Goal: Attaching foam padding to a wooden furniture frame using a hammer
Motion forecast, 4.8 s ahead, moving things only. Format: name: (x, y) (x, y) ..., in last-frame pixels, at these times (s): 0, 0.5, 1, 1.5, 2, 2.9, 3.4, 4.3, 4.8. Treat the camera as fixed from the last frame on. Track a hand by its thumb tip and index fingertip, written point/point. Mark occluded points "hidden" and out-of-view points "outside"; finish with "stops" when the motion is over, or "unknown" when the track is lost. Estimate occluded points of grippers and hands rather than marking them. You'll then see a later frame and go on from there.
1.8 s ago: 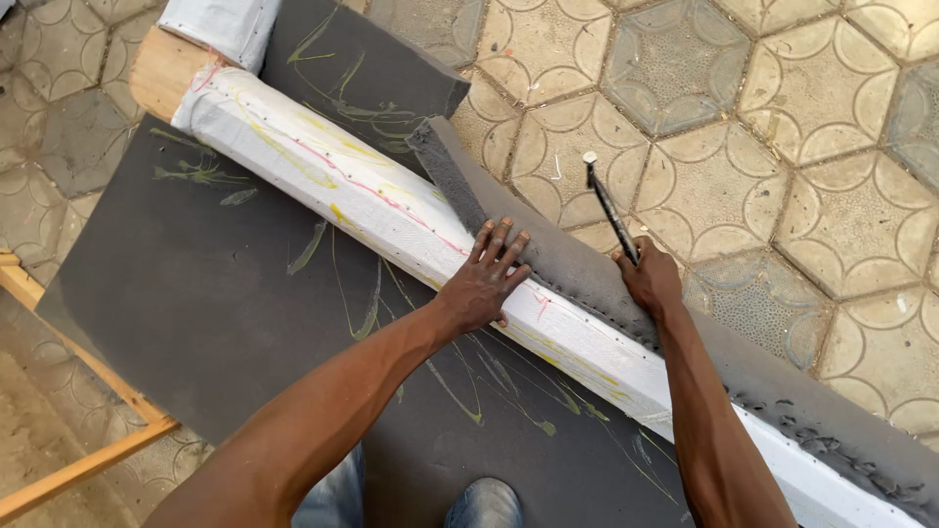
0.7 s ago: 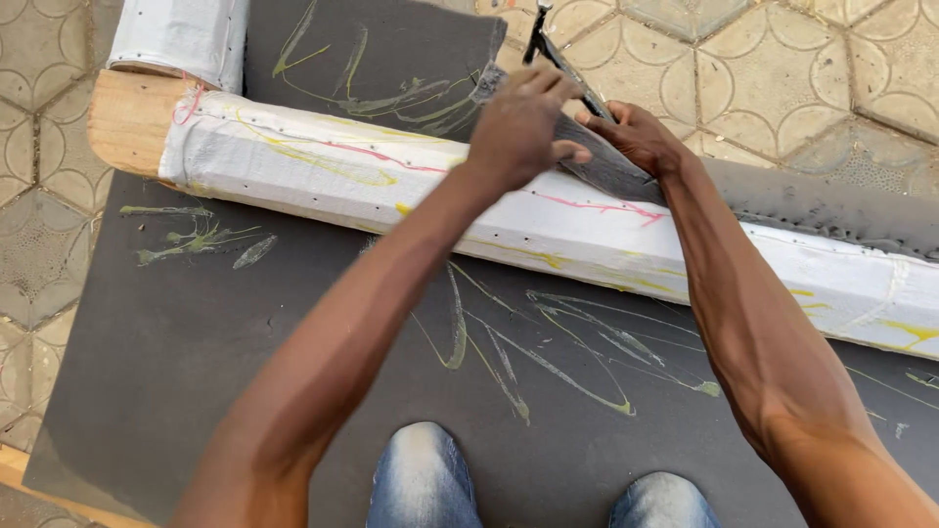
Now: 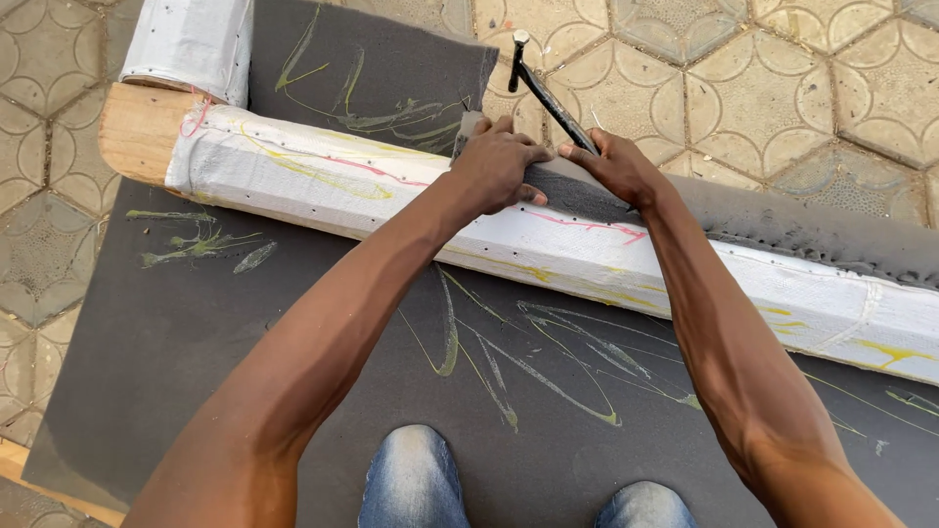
black-handled hammer: (549, 100) (564, 88) (623, 106) (616, 112) (586, 142) outside (659, 213) (698, 212) (738, 377)
long gray foam strip: (701, 216) (702, 216) (707, 218) (713, 209) (711, 194) (726, 200) (707, 194) (720, 200) (703, 185)
left hand: (546, 202)/(545, 161) (555, 210)/(568, 162) (561, 195)/(569, 171) (570, 246)/(576, 171) (562, 259)/(578, 186) (562, 260)/(573, 188) (565, 255)/(574, 191) (559, 258)/(573, 188) (563, 257)/(570, 174)
right hand: (556, 155)/(573, 159) (565, 153)/(586, 149) (582, 207)/(616, 194) (593, 194)/(616, 198) (588, 198)/(616, 201) outside/(871, 500) (696, 291)/(700, 231) (745, 326)/(743, 266) (804, 472)/(783, 416)

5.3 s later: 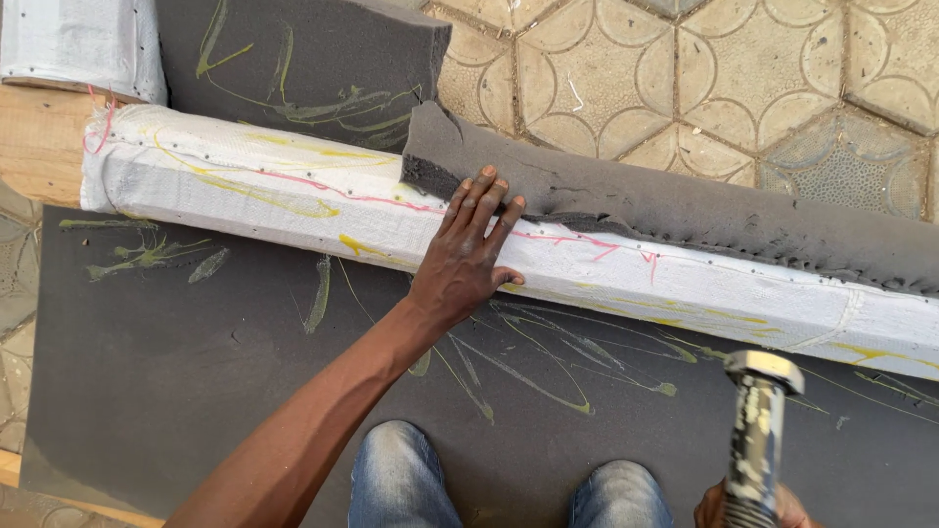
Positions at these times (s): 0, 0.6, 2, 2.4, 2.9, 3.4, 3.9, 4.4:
black-handled hammer: (756, 437) (592, 258) (488, 54) (482, 66) (480, 67) (479, 72) (482, 67) (759, 396)
long gray foam strip: (668, 210) (651, 209) (659, 204) (658, 207) (661, 208) (646, 201) (658, 202) (653, 214)
left hand: (525, 280)/(522, 198) (526, 280)/(507, 201) (514, 278)/(503, 188) (453, 271)/(490, 164) (485, 208)/(494, 167) (488, 185)/(494, 178) (477, 270)/(487, 179) (479, 276)/(482, 194)
right hand: (794, 522)/(740, 450) (622, 338)/(630, 285) (497, 124)/(518, 119) (499, 129)/(516, 123) (495, 136)/(513, 126) (493, 131)/(513, 125) (497, 129)/(513, 125) (770, 474)/(762, 428)

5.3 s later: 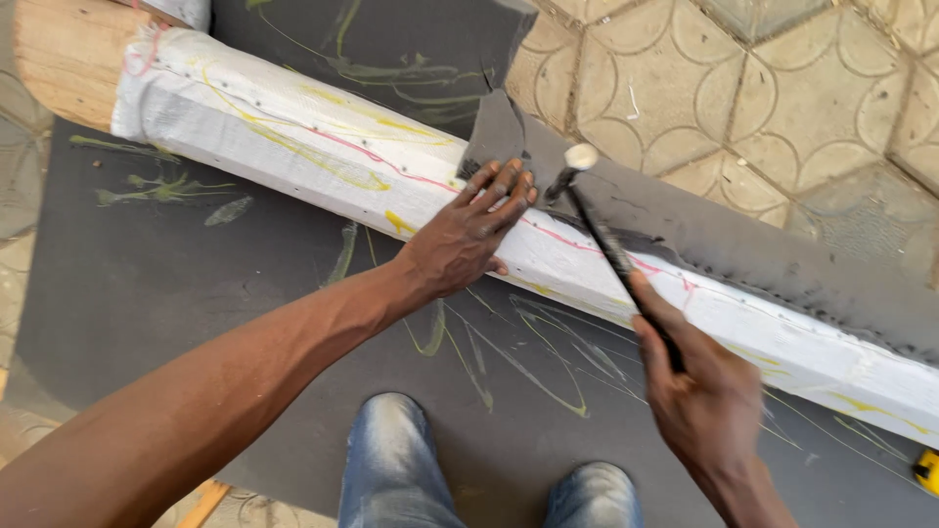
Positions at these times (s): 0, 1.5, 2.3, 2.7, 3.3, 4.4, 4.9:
black-handled hammer: (609, 246) (618, 232) (670, 185) (567, 52) (601, 49) (581, 88) (753, 294)
long gray foam strip: (690, 229) (696, 223) (702, 221) (694, 217) (714, 225) (724, 232) (750, 251)
left hand: (517, 265)/(536, 182) (514, 267)/(535, 185) (510, 269)/(527, 188) (518, 272)/(539, 189) (538, 282)/(575, 162) (533, 284)/(592, 203) (546, 266)/(591, 212)
right hand: (652, 325)/(658, 277) (656, 321)/(665, 277) (662, 271)/(698, 221) (562, 115)/(583, 117) (578, 105)/(585, 116) (598, 149)/(623, 146) (793, 397)/(717, 348)

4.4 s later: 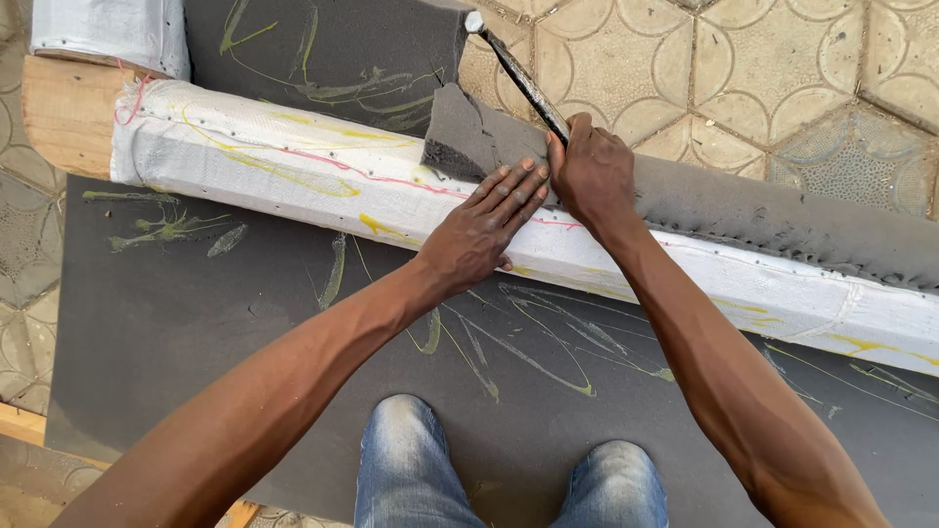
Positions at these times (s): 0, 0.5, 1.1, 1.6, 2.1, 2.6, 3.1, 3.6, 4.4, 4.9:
black-handled hammer: (522, 81) (689, 250) (656, 265) (585, 247) (597, 241) (598, 237) (700, 215) outside (591, 244) (613, 267)
long gray foam strip: (678, 199) (702, 214) (688, 215) (668, 207) (672, 197) (679, 199) (717, 208) (709, 206) (684, 206) (684, 221)
left hand: (505, 274)/(546, 188) (513, 255)/(545, 196) (507, 250)/(540, 198) (514, 260)/(535, 198) (503, 253)/(533, 201) (504, 253)/(537, 199) (510, 254)/(539, 198) (513, 256)/(540, 198) (514, 266)/(534, 206) (512, 265)/(533, 204)
right hand: (547, 136)/(572, 130) (736, 344)/(665, 308) (688, 366)/(688, 305) (622, 308)/(610, 262) (628, 316)/(628, 268) (632, 310)/(633, 261) (732, 280)/(738, 234) (893, 456)/(863, 472) (629, 316)/(625, 265) (636, 326)/(645, 274)

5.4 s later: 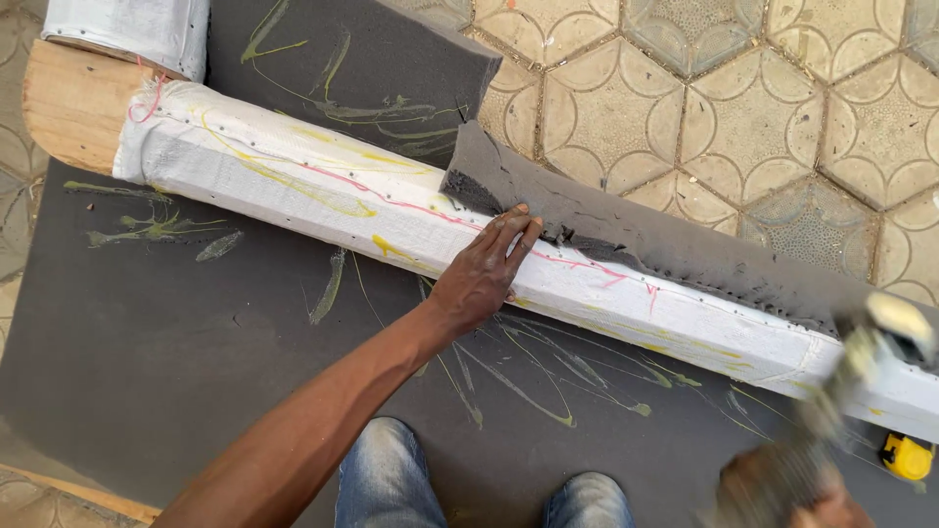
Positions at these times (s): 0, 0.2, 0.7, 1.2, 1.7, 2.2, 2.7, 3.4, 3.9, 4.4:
black-handled hammer: (829, 403) (624, 279) (619, 266) (639, 268) (768, 369) (593, 261) (581, 271) (655, 288) (697, 340) (674, 381)
long gray foam strip: (681, 252) (677, 254) (677, 249) (685, 243) (686, 244) (679, 243) (676, 243) (692, 260) (723, 261) (706, 256)
left hand: (513, 280)/(540, 221) (501, 262)/(536, 225) (516, 284)/(535, 221) (517, 280)/(533, 220) (516, 279)/(528, 217) (516, 281)/(521, 216) (510, 284)/(515, 228) (511, 286)/(517, 234) (509, 294)/(521, 229) (478, 115)/(451, 152)
right hand: (770, 472)/(773, 471) (645, 355)/(660, 301) (649, 335)/(659, 288) (638, 348)/(658, 296) (754, 459)/(748, 421) (616, 330)/(618, 288) (616, 329)/(627, 294) (654, 357)/(685, 310) (689, 416)/(694, 389) (666, 455)/(673, 435)

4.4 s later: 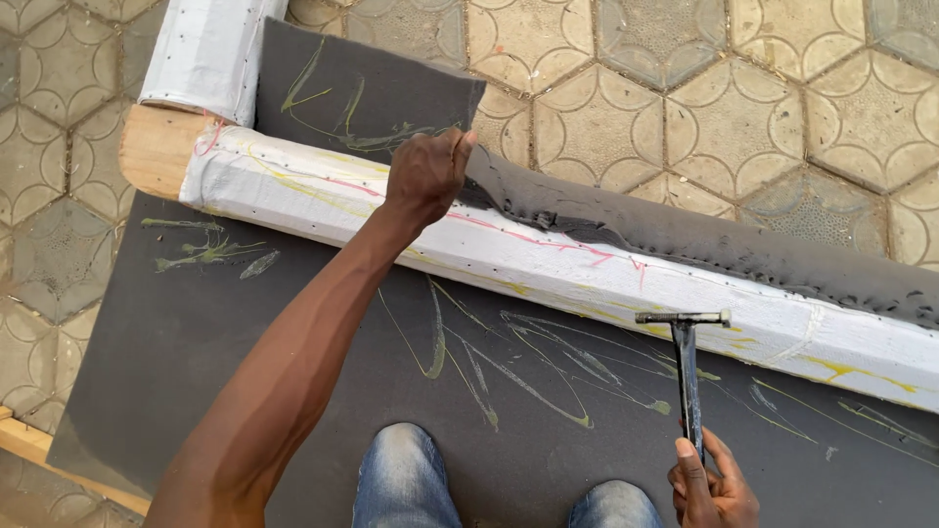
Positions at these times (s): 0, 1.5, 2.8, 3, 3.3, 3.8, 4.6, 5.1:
black-handled hammer: (687, 374) (494, 121) (541, 186) (616, 314) (760, 368) (527, 216) (563, 223) (805, 324)
long gray foam strip: (687, 239) (623, 212) (655, 224) (646, 227) (651, 230) (641, 233) (644, 236) (650, 234)
left hand: (477, 139)/(458, 172) (458, 270)/(483, 179) (449, 257)/(479, 210) (456, 247)/(479, 208) (455, 256)/(481, 206) (459, 264)/(483, 213) (459, 270)/(481, 213) (459, 273)/(478, 202)
right hand: (685, 447)/(694, 431) (485, 197)/(511, 190) (555, 243)/(534, 239) (681, 368)/(619, 364) (739, 447)/(696, 415) (562, 271)/(552, 225) (576, 283)/(582, 237) (749, 428)/(732, 398)

